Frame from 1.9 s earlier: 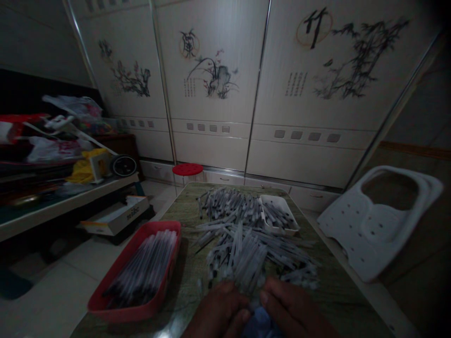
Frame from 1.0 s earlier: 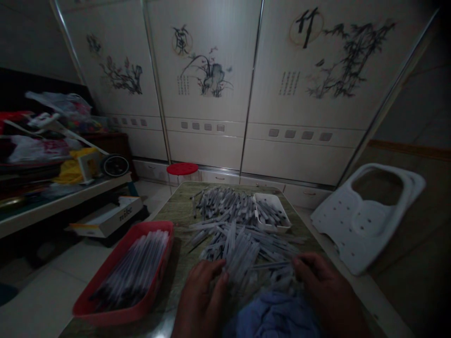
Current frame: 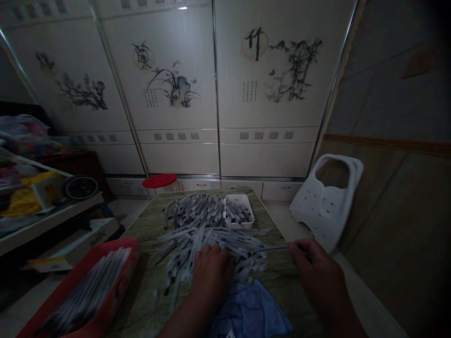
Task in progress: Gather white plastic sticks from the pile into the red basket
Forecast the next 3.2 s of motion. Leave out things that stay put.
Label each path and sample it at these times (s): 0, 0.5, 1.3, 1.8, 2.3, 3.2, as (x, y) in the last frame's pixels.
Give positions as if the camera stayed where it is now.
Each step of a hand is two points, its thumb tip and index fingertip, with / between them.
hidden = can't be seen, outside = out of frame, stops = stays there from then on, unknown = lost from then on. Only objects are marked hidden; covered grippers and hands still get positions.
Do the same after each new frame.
white plastic stick: (272, 248) (285, 248) (243, 270) (230, 276) (218, 286) (233, 266)
left hand: (228, 262)/(231, 266) (234, 262)/(237, 264) (215, 282)/(215, 279) (205, 279)/(207, 277) (199, 279)/(202, 275) (206, 278)/(208, 266)
right hand: (290, 243)/(290, 251) (306, 243)/(305, 253) (267, 258)/(266, 268) (248, 273)/(252, 281) (227, 295)/(224, 295) (253, 262)/(252, 258)

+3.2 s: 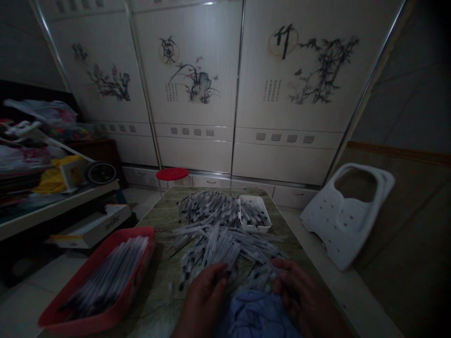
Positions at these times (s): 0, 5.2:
white plastic stick: (254, 270) (205, 284)
left hand: (226, 279)/(226, 266) (186, 262)/(197, 264)

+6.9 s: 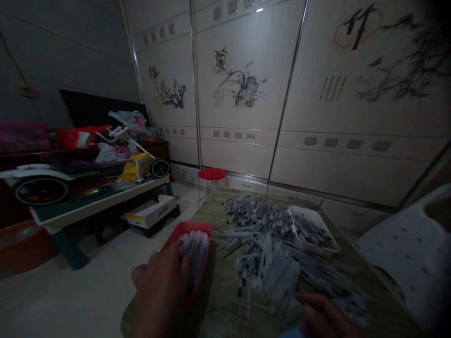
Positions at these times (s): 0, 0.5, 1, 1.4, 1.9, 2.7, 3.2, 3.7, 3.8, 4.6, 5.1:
white plastic stick: hidden hidden hidden hidden hidden hidden (341, 284) (345, 292) (341, 302) (252, 251) (235, 244)
left hand: (186, 252)/(182, 244) (241, 277)/(243, 282) (251, 306)/(249, 309) (244, 315)/(245, 327) unknown

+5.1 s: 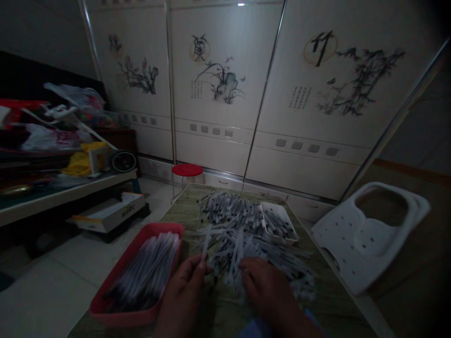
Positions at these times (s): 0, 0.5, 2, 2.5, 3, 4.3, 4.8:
bunch of white plastic sticks: hidden hidden (247, 276) (248, 275) (250, 274) (266, 299) (268, 300)
right hand: (247, 274)/(238, 273) (227, 270)/(220, 274) (260, 274)/(262, 277) (271, 272)/(275, 271) (266, 298)/(256, 291) (304, 268)/(297, 265) (303, 269)/(299, 265)

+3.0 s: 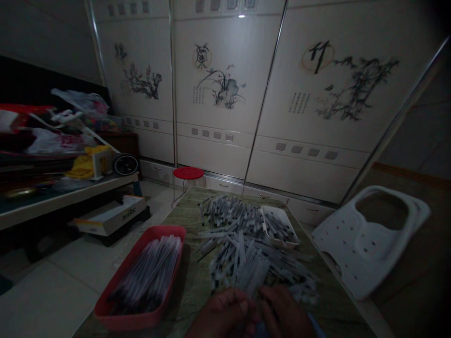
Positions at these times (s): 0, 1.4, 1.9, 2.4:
bunch of white plastic sticks: (252, 277) (268, 302) stops
right hand: (268, 302)/(258, 295) (305, 272)/(298, 268) (305, 272)/(301, 268) (293, 276)/(288, 277)

